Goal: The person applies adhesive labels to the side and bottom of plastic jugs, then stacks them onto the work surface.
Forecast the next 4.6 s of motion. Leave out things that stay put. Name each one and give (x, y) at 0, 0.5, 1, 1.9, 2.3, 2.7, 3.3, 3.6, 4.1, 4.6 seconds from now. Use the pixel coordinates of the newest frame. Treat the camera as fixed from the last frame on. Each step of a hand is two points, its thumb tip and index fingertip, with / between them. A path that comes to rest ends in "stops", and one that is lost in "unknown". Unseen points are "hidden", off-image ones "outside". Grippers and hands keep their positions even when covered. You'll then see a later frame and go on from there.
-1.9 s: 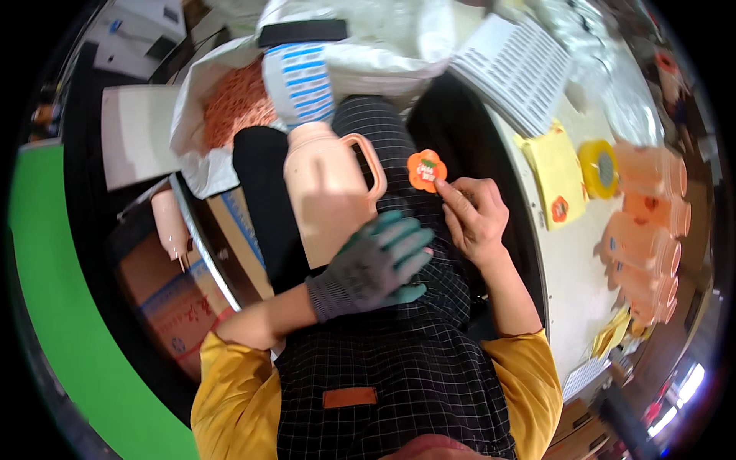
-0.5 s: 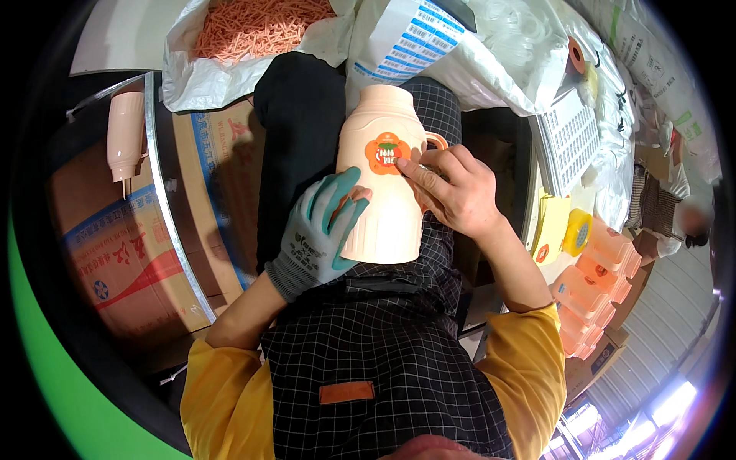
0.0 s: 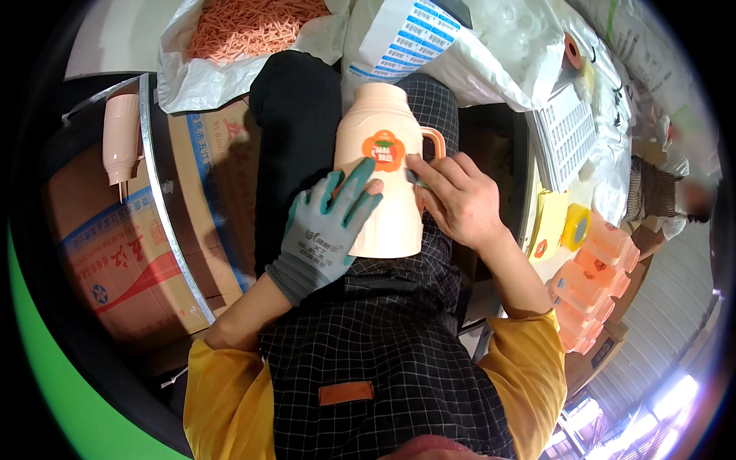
peach plastic jug: (379, 172) (374, 185) (569, 299) (584, 294) stops
peach plastic jug: (121, 138) (121, 138) (121, 138) (121, 138) (121, 138) (120, 131) (370, 178) (377, 214) (370, 182) (338, 58)
small knife with wrapped handle: (413, 176) (466, 170) (553, 336) hidden hidden (543, 297) stops
thin pink plastic stick: (122, 192) (122, 192) (122, 192) (122, 192) (122, 192) (122, 192) (122, 192) (122, 192) (272, 206) (226, 112)
left hand: (352, 232)/(376, 181) (345, 235)/(350, 209) (396, 264)/(433, 244) (341, 192)/(341, 154) (136, 143)/(119, 147) (153, 128)/(137, 125) (228, 152)/(206, 129) (275, 227)/(239, 175) (333, 224)/(322, 204) (345, 128)/(275, 57)
right hand: (428, 187)/(417, 157) (440, 170)/(457, 151) (554, 309)/(563, 320) (528, 257)/(545, 267) (441, 205)/(466, 181) (404, 223)/(417, 195) (299, 266)/(278, 261) (309, 251)/(341, 181) (307, 234)/(334, 154) (344, 128)/(348, 46)

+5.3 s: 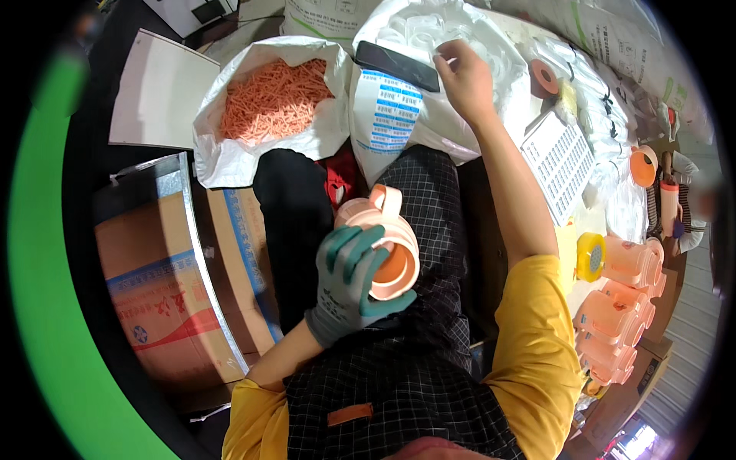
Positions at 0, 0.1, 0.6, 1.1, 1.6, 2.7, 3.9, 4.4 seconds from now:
peach plastic jug: (377, 242) (371, 240) (385, 235) (389, 231) (387, 240) (463, 238) (458, 240) (449, 241)
translucent plastic ring: (439, 60) (425, 87) (382, 232) (381, 227) (378, 232) hidden hidden hidden
small blue and white label: hidden hidden hidden hidden hidden (352, 166) (434, 203) (418, 201)
left hand: (406, 288)/(386, 246) (404, 285)/(374, 240) (390, 272)/(379, 249) (387, 262)/(372, 236) (361, 223)/(361, 210) (363, 171)/(352, 155) (422, 204)/(423, 197) (412, 204)/(402, 191)
right hand: (437, 62)/(443, 50) (441, 93)/(447, 84) (387, 267)/(394, 253) (393, 276)/(393, 253) (376, 271)/(390, 250) (461, 304)/(510, 266) (442, 305)/(492, 275) (436, 305)/(480, 280)

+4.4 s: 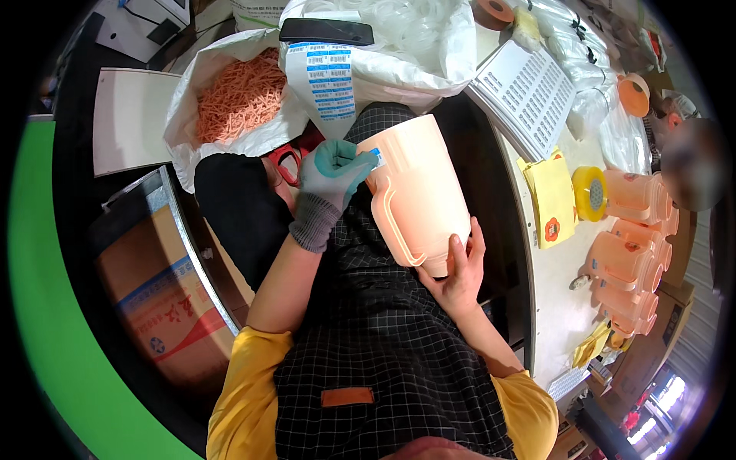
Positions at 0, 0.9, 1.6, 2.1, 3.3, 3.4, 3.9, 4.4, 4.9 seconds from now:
peach plastic jug: (419, 193) (350, 213) (353, 212) (353, 212) (343, 189) (344, 193) (341, 206) stops
small knife with wrapped handle: (581, 281) (581, 281) (555, 193) (507, 101) hidden hidden (369, 196) (368, 187) (346, 198)
small black-lettered logo label: hidden hidden hidden (495, 100) (389, 160) (377, 169) (343, 197) stops
left hand: (370, 161)/(358, 151) (336, 208)/(320, 168) (436, 161)/(443, 122) (478, 145)/(488, 108) (381, 235)/(371, 204) (370, 235)/(358, 205) (357, 251)/(347, 232) (367, 250)/(343, 220) (359, 246)/(342, 213)
right hand: (422, 265)/(458, 231) (461, 183)/(476, 166) (555, 192)/(562, 184) (503, 111)/(506, 107) (413, 177)/(401, 156) (404, 183)/(390, 162) (373, 208)/(351, 190) (376, 203)/(353, 184) (378, 203)/(361, 183)

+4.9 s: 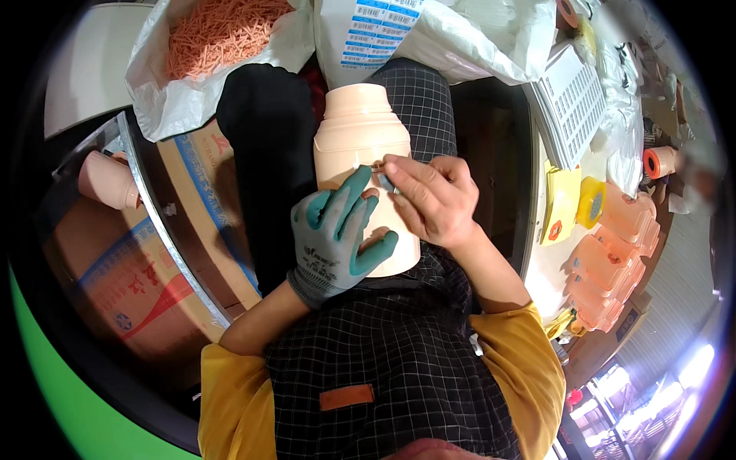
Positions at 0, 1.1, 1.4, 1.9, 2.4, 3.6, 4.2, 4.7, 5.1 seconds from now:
peach plastic jug: (366, 178) (385, 148) (385, 148) (385, 148) (385, 148) (366, 176) (401, 202) (580, 306) (586, 287)
orange flower sticker: (554, 230) (554, 230) (554, 230) (546, 222) (518, 240) (368, 161) (590, 267) stops
small knife with wrapped handle: (385, 181) (561, 234) (560, 235) (563, 238) (576, 266) (393, 141) (468, 154) (560, 326) (556, 295)
left hand: (380, 231)/(369, 193) (545, 222)/(555, 209) (539, 219)/(551, 205) (535, 221)/(553, 207) (500, 247)/(524, 227) (345, 233)/(359, 194) (364, 276)/(355, 238) (451, 289)/(487, 268) (430, 269)/(463, 244)
right hand: (409, 184)/(402, 162) (555, 228)/(554, 231) (552, 227)/(553, 232) (550, 224)/(558, 236) (553, 253)/(570, 254) (371, 150)/(405, 124) (437, 160)/(447, 141) (568, 309)/(569, 314) (568, 281)/(566, 298)

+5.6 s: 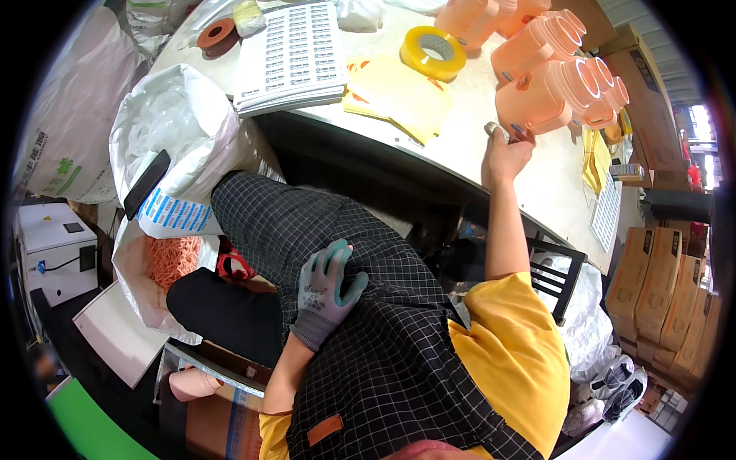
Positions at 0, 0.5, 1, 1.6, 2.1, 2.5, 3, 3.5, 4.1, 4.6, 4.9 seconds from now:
small knife with wrapped handle: (496, 130) (497, 136) (497, 136) (497, 136) (497, 136) (494, 135) (475, 148) (396, 133) (399, 130) (405, 121) (405, 123)
yellow sticker backing sheet: (401, 99) (394, 93) (354, 183) hidden hidden hidden hidden hidden hidden hidden hidden
left hand: (362, 277)/(349, 246) (363, 276)/(352, 249) (362, 275)/(352, 249) (361, 275)/(350, 249) (360, 274)/(354, 247) (361, 272)/(351, 245) (364, 272)/(353, 245) (361, 271)/(350, 247) (361, 272)/(350, 246) (343, 232)/(332, 205) (341, 109)/(339, 81)
right hand: (491, 129)/(525, 131) (403, 126)/(412, 103) (371, 198)/(360, 190) (429, 141)/(431, 138) (445, 163)/(447, 161) (484, 133)/(505, 121) (471, 162)/(479, 147) (399, 143)/(413, 131) (402, 139)/(416, 129) (410, 133)/(419, 119) (408, 134)/(418, 121)

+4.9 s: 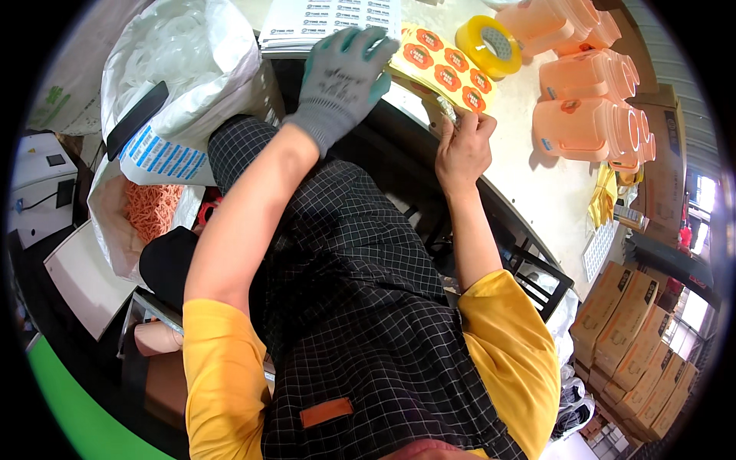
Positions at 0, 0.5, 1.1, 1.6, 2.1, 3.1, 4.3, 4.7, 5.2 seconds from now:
small knife with wrapped handle: (446, 109) (441, 110) (438, 102) (504, 139) (514, 149) stops
stack of yellow flower sticker sheets: (444, 69) (448, 72) (451, 72) (453, 64) (462, 65) (464, 64) (467, 68) stops
left hand: (384, 75)/(392, 45) (406, 66)/(413, 59) (421, 63)/(422, 59) (416, 58)/(413, 53) (430, 61)/(426, 47) (427, 54)/(423, 45) stops
right hand: (444, 120)/(459, 111) (439, 123)/(453, 114) (435, 110)/(449, 102) (504, 152)/(511, 143) (448, 107)/(455, 91) (430, 96)/(450, 91) (414, 87)/(425, 79) (404, 89)/(419, 80) (402, 87)/(415, 78)

